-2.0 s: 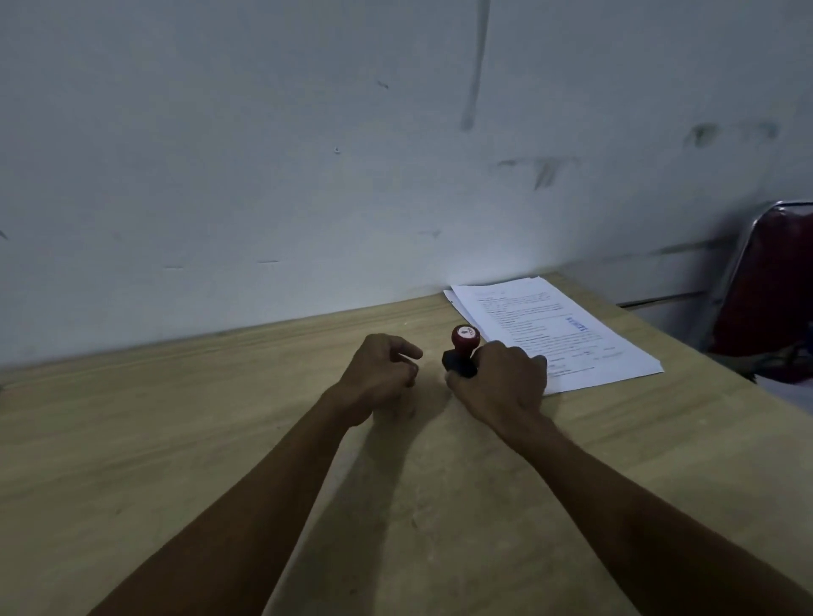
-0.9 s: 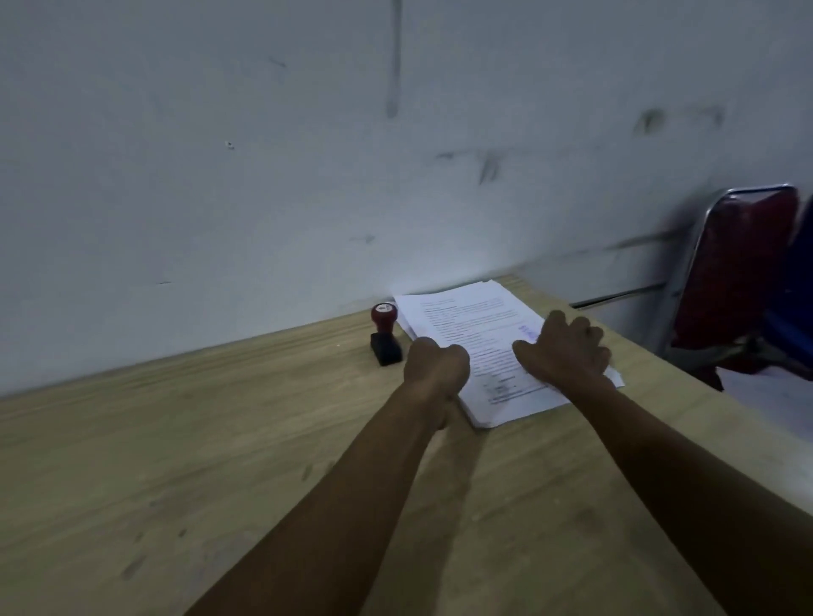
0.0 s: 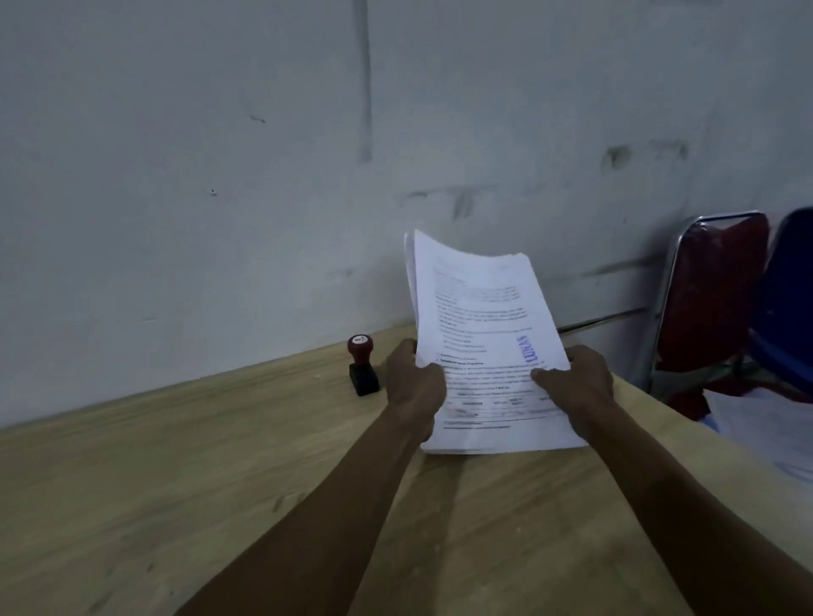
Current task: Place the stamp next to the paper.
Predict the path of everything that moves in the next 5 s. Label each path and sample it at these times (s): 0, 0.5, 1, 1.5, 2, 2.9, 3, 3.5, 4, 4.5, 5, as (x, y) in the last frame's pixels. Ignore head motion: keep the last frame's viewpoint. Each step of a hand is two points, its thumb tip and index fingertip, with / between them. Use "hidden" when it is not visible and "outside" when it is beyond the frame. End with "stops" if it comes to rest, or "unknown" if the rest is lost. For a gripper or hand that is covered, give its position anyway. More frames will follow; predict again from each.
stack of printed papers: (485, 349) (419, 315) (349, 378) (366, 403) (370, 361) (418, 370) (428, 374) (496, 421) (468, 382) stops
left hand: (437, 368)/(441, 354) (330, 385)/(316, 339) (144, 294)/(143, 280) (190, 316)/(176, 303) (193, 278)/(197, 265) (332, 402)/(334, 377) (345, 408)/(346, 383) (444, 431)/(459, 427) (423, 386)/(432, 386) (417, 380)/(422, 375) (428, 382)/(428, 382)
right hand: (534, 372)/(546, 367) (489, 324)/(489, 295) (418, 402)/(416, 359) (422, 367)/(441, 328) (432, 443)/(432, 403) (492, 421)/(476, 379) (508, 426)/(494, 392) (563, 422)/(572, 406) (513, 369)/(525, 357) (504, 363)/(518, 353) (507, 357)/(517, 343)

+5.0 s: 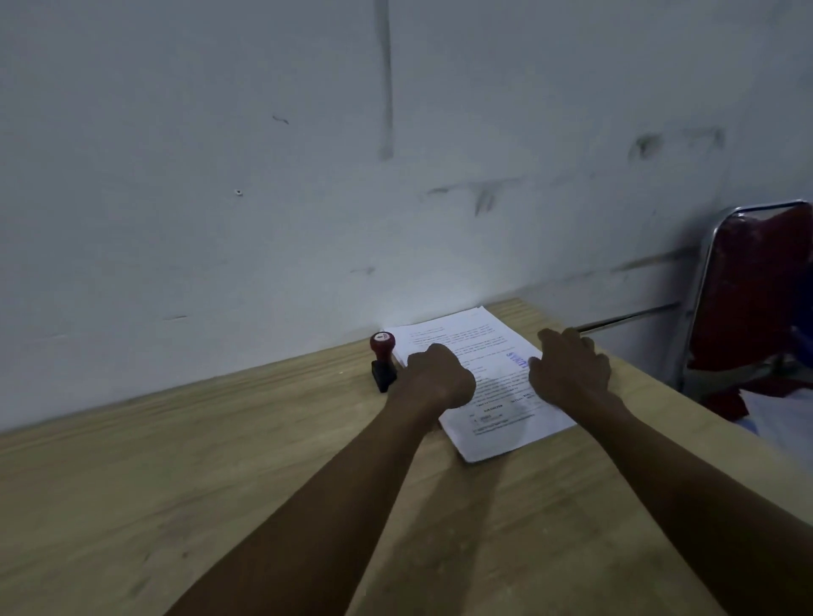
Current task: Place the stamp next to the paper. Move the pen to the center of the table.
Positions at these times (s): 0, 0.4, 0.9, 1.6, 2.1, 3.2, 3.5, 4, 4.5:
stack of printed papers: (486, 378) (492, 340) stops
left hand: (451, 380)/(451, 379) (398, 390)/(386, 390) outside outside outside outside outside outside outside
right hand: (531, 355)/(542, 340) (474, 392)/(477, 364) (158, 576)/(186, 520) outside outside outside outside outside outside

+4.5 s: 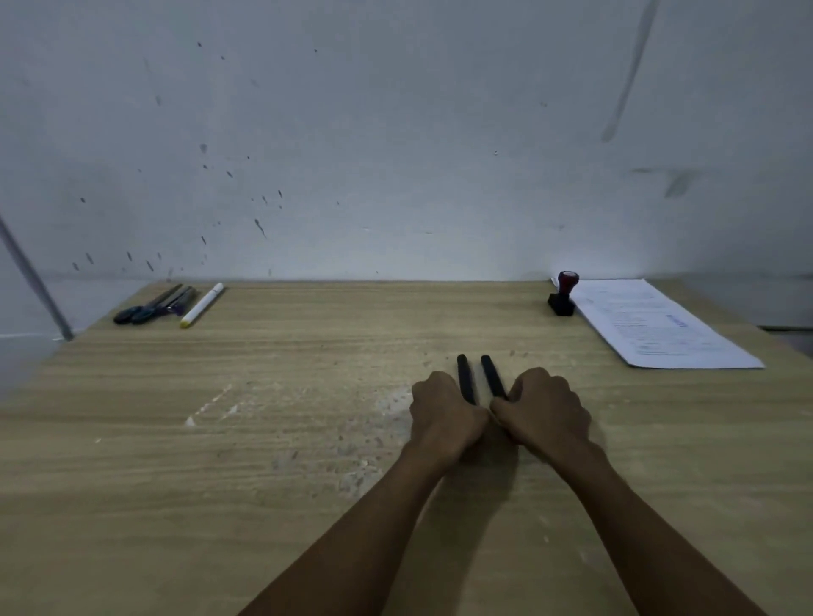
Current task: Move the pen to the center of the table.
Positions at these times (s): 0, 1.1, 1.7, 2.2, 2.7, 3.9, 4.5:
white marker with yellow end: (202, 305) (202, 305) (202, 305) (202, 305) (200, 305) (360, 374) (426, 407)
small metal stapler: (180, 301) (180, 301) (180, 301) (180, 301) (183, 298) (308, 360) (384, 384)
left hand: (485, 415)/(460, 404) (419, 374)/(416, 395) (234, 352)/(237, 354) (149, 327)/(154, 326) (186, 297)/(167, 296) (310, 359)/(302, 357) (383, 401)/(377, 393)
right hand: (492, 399)/(513, 399) (462, 382)/(468, 385) (280, 377)/(291, 373) (209, 341)/(213, 335) (190, 303)/(204, 299) (358, 377)/(376, 366) (418, 386)/(439, 392)

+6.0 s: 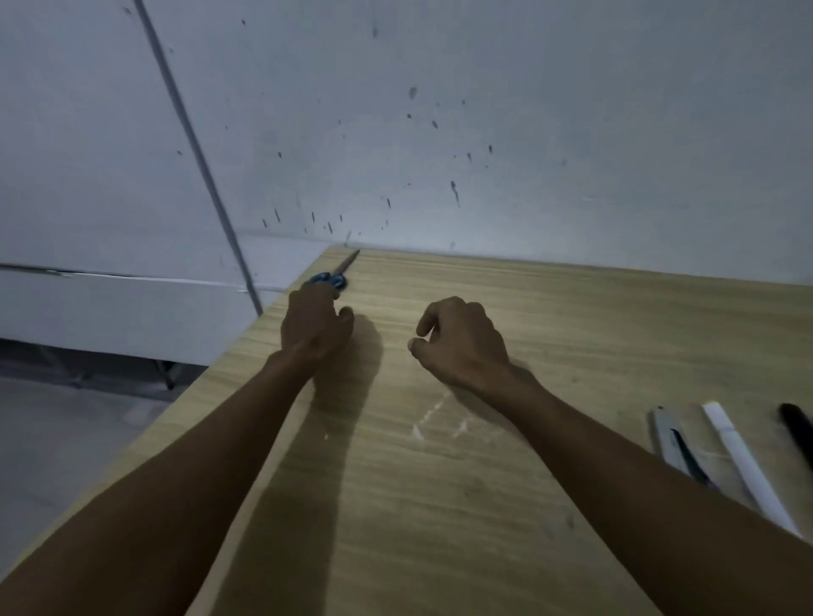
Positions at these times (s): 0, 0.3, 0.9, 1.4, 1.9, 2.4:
blue-handled scissors: (335, 274) (338, 274) (362, 300) (515, 403) (586, 465) (581, 464)
left hand: (349, 307)/(335, 291) (346, 283)/(331, 268) (388, 308)/(359, 308) (548, 421)/(508, 398) (617, 486)/(560, 450) (624, 487)/(554, 449)
right hand: (412, 343)/(419, 333) (391, 317)/(398, 309) (433, 329)/(442, 321) (569, 406)/(579, 398) (682, 492)/(689, 489) (695, 497)/(705, 500)

